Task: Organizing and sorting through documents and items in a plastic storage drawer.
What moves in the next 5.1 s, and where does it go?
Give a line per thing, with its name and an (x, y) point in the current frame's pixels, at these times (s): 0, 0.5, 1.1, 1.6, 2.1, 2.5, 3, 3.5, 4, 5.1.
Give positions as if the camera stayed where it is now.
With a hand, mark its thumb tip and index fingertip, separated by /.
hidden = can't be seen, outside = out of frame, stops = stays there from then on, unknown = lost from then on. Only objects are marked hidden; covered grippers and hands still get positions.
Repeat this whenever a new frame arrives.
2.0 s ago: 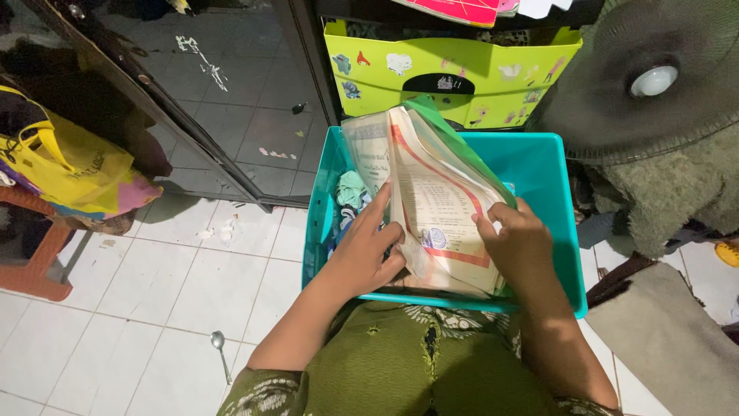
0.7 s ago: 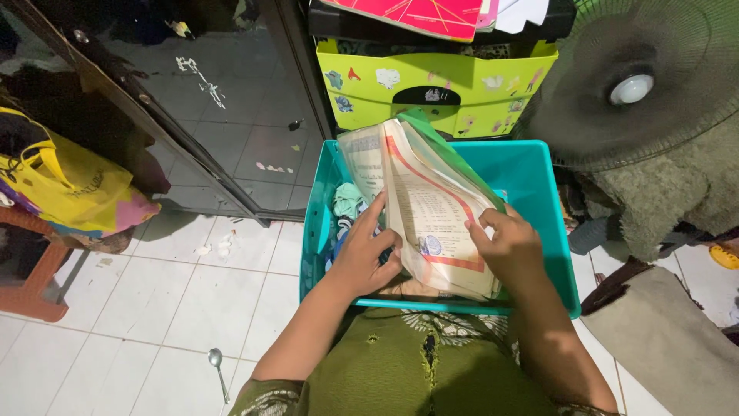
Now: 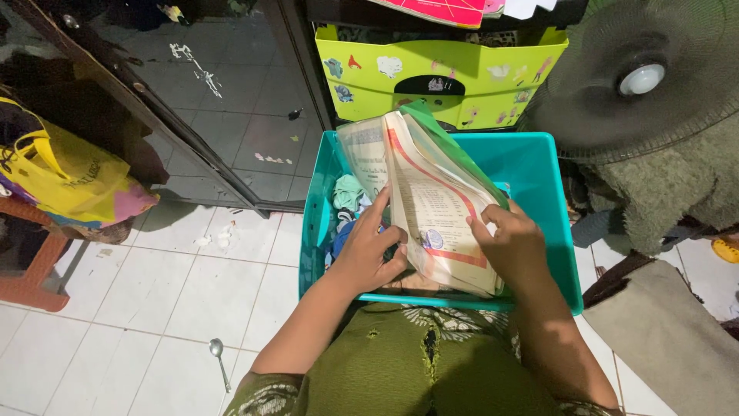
green document folder: (425, 199) (412, 204) (391, 208) (385, 211) (359, 212) (377, 146) (374, 194) (441, 146) (461, 150) (451, 139)
brown batik-patterned book: hidden hidden (453, 214) (453, 214) (453, 214) (453, 214) (453, 214) (453, 214) (453, 214) (396, 264)
left hand: (403, 249)/(400, 239) (396, 240)/(392, 231) (407, 247)/(401, 213) (391, 245)/(365, 222) (384, 250)/(342, 210) (359, 235)/(298, 195) (324, 205)/(225, 195) (377, 165)/(370, 152) (375, 167)/(371, 144) (370, 154)/(353, 134)
right hand: (470, 221)/(487, 225) (460, 235)/(453, 219) (441, 255)/(431, 224) (442, 251)/(431, 229) (408, 321)/(404, 265) (478, 227)/(458, 196) (500, 168)/(467, 162) (582, 166)/(554, 138) (498, 166)/(486, 155) (405, 304)/(403, 278)

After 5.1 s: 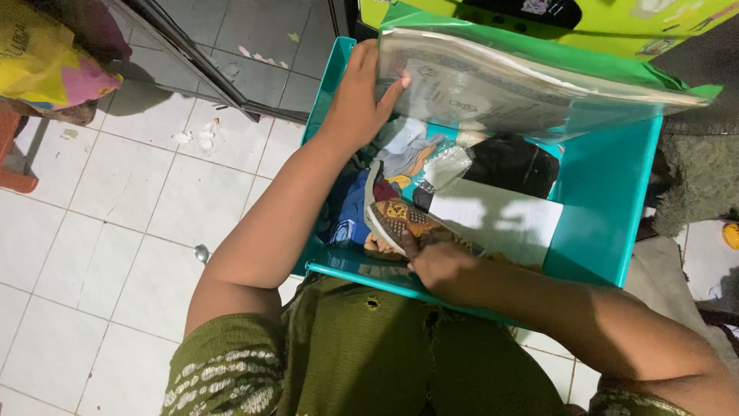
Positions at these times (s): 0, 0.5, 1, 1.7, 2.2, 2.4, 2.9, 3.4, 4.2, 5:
green document folder: (525, 79) (523, 82) (517, 79) (512, 70) (512, 70) (515, 73) (515, 72) (511, 86) (455, 210) (455, 210)
brown batik-patterned book: (416, 229) (420, 241) (470, 213) (470, 213) (470, 213) (470, 213) (470, 213) (470, 213) (470, 213) hidden
small clear plastic bag: (446, 168) (446, 168) (449, 143) (487, 133) (479, 140) (478, 138) (534, 175) (532, 180) (441, 170) (438, 182)
folded white paper slips: (445, 169) (445, 169) (447, 142) (486, 133) (477, 139) (478, 136) (529, 174) (525, 179) (436, 167) (432, 178)
left hand: (406, 81)/(387, 45) (405, 84)/(377, 22) (403, 84)/(378, 23) (397, 79)/(366, 12) (397, 80)/(366, 12) (399, 83)/(368, 13) (399, 85)/(368, 15) (404, 86)/(375, 31) (432, 167)/(421, 153) (425, 167)/(408, 163)
right hand: (413, 264)/(413, 232) (413, 218)/(408, 215) (461, 146)/(464, 144) (508, 119)/(472, 110) (496, 124)/(471, 116) (490, 124)/(473, 114) (521, 148)/(514, 149) (515, 160)/(507, 156) (470, 159)/(473, 136) (448, 157)/(444, 139)

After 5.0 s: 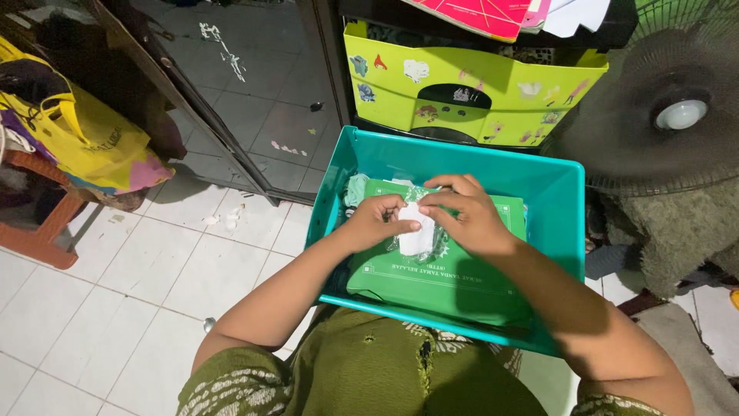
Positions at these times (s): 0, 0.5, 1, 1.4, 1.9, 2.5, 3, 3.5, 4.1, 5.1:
small clear plastic bag: (418, 229) (402, 195) (416, 194) (412, 188) (416, 196) (413, 196) (412, 202) (409, 201) (383, 218) (381, 227)
folded white paper slips: (416, 229) (395, 194) (403, 193) (404, 188) (410, 196) (409, 196) (410, 202) (408, 201) (451, 171) (416, 182)
left hand: (414, 226)/(401, 223) (385, 177)/(382, 190) (391, 181)/(390, 190) (389, 176)/(390, 191) (395, 184)/(402, 194) (393, 185)/(401, 184) (396, 189)/(402, 189) (393, 187)/(394, 187) (373, 183)/(365, 182) (393, 192)/(397, 185)
right hand: (427, 213)/(423, 200) (439, 211)/(437, 205) (445, 195)/(448, 175) (454, 188)/(444, 182) (440, 196)/(431, 188) (435, 195)/(424, 184) (425, 214)/(426, 202) (425, 202)/(415, 197) (455, 171)/(447, 170) (439, 191)/(436, 178)

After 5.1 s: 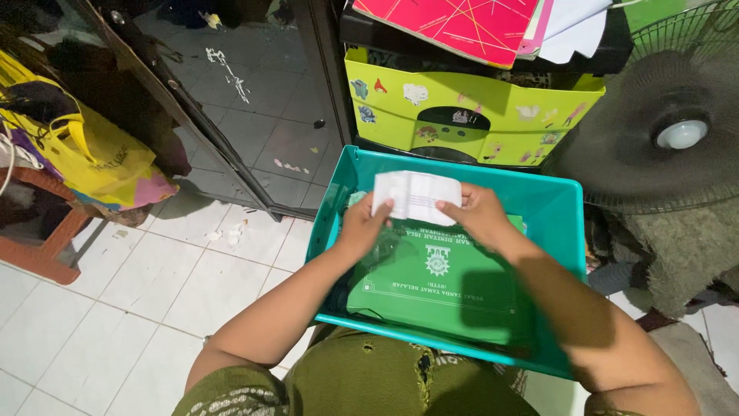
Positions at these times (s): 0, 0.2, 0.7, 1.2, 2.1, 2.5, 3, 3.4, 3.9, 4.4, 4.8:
small clear plastic bag: (382, 240) (376, 238) (373, 240) (372, 240) (375, 242) (373, 242) (365, 237) (365, 238) (371, 232) (373, 242) (371, 239)
folded white paper slips: (417, 196) (417, 187) (417, 191) (417, 195) (416, 199) (417, 200) (424, 190) (422, 190) (437, 190) (430, 188) (424, 186)
left hand: (394, 205)/(398, 199) (376, 190)/(379, 187) (373, 194)/(370, 193) (371, 200)/(366, 187) (390, 209)/(364, 196) (387, 204)/(358, 190) (356, 203)/(366, 206) (353, 200)/(362, 206) (368, 190)/(365, 188) (385, 200)/(388, 192) (375, 194)/(379, 187)
right hand: (439, 205)/(436, 192) (454, 194)/(452, 182) (457, 196)/(455, 188) (454, 200)/(452, 191) (454, 207)/(453, 197) (456, 210)/(458, 202) (484, 182)/(484, 183) (484, 184)/(493, 189) (464, 189)/(471, 189) (480, 170)/(474, 176) (473, 172)/(472, 178)

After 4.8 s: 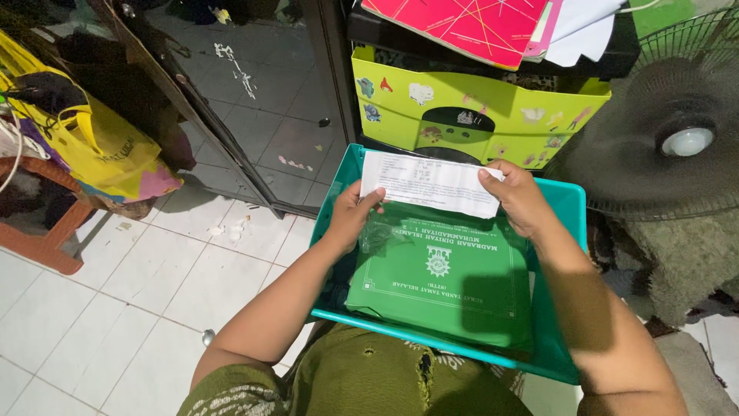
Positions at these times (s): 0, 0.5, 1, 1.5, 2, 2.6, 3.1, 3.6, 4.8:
small clear plastic bag: (376, 237) (386, 243) (390, 248) stops
folded white paper slips: (431, 185) (437, 215) (440, 215) (436, 210) (432, 206) (440, 208) (442, 204) (441, 198) (401, 198)
left hand: (381, 191)/(386, 185) (400, 211)/(398, 211) (407, 222)/(402, 221) (406, 222)/(393, 223) (406, 224)/(393, 222) (407, 224)/(395, 226) (405, 218)/(402, 221) (397, 208)/(407, 215) (392, 221)/(391, 195)
right hand: (481, 172)/(479, 178) (442, 217)/(446, 183) (453, 193)/(450, 197) (440, 240)/(448, 190) (440, 242)/(450, 188) (457, 209)/(452, 209) (462, 204)/(464, 207) (462, 198)/(462, 203) (439, 229)/(428, 211)

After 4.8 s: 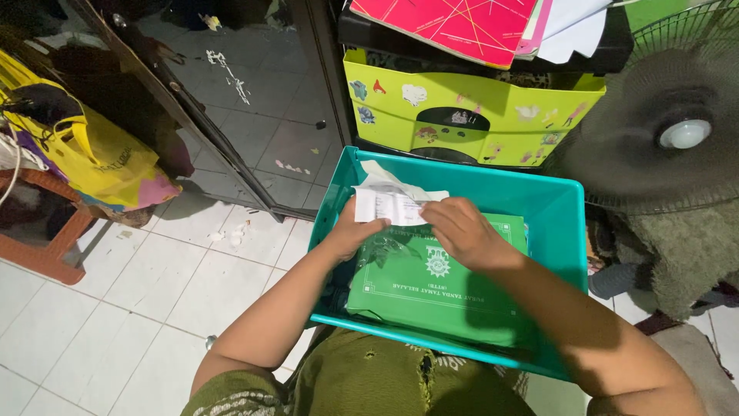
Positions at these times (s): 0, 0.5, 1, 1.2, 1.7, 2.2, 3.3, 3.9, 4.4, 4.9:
small clear plastic bag: (389, 246) (390, 245) (391, 247) (389, 250) (386, 252) (394, 239) (406, 260) (382, 272) (389, 251) (389, 223)
folded white paper slips: (395, 200) (399, 200) (404, 205) (423, 201) (439, 217) (438, 204) (418, 221) (425, 217) (426, 208) (434, 207)
left hand: (388, 223)/(386, 197) (387, 224)/(382, 197) (390, 228)/(390, 195) (395, 240)/(397, 195) (352, 177)/(384, 188) (383, 214)/(378, 188) (392, 216)/(407, 219) (401, 217)/(413, 219) (401, 218)/(398, 214) (377, 201)/(355, 182)
right hand: (434, 229)/(422, 212) (434, 230)/(431, 208) (435, 223)/(451, 189) (443, 205)/(448, 176) (465, 191)/(454, 195) (455, 195)/(455, 185) (433, 216)/(430, 199) (442, 218)/(426, 210) (433, 219)/(426, 195) (438, 216)/(435, 190)

